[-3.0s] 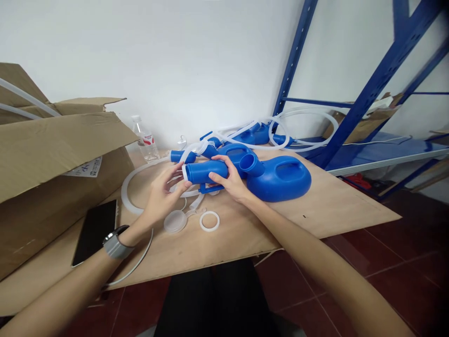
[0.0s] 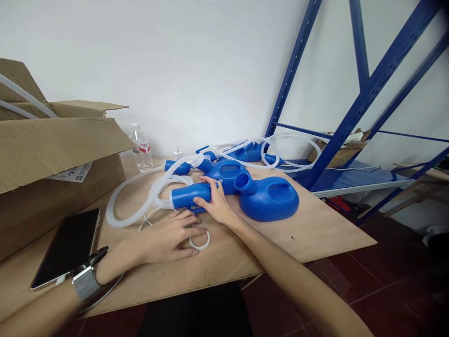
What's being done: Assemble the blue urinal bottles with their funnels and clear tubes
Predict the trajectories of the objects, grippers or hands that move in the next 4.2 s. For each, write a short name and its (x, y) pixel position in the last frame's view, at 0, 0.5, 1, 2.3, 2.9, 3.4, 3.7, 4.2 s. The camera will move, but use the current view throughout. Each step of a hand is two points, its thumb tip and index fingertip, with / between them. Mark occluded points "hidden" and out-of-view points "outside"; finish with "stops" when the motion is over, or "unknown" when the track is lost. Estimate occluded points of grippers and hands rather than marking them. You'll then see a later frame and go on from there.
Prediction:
blue cylindrical funnel with white rim: (192, 196) (184, 200) hidden (177, 194) stops
white plastic ring: (199, 240) (219, 211) (239, 181) (242, 179) (243, 182) stops
blue urinal bottle: (270, 199) (270, 199) (270, 199) (265, 198) (265, 200) (263, 200) (264, 200) (258, 202)
right hand: (192, 198)/(198, 178) (185, 207)/(191, 185) (192, 199)/(200, 175) (265, 196)/(269, 175) (264, 194)/(268, 176) (265, 190)/(270, 176) stops

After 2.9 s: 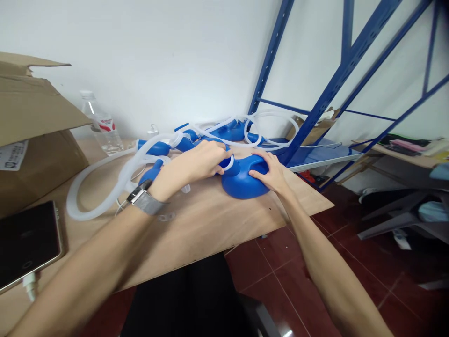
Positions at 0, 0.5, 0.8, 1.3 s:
left hand: (220, 167)/(229, 162) (227, 173)/(227, 162) (224, 174)/(229, 153) (245, 152)/(241, 156)

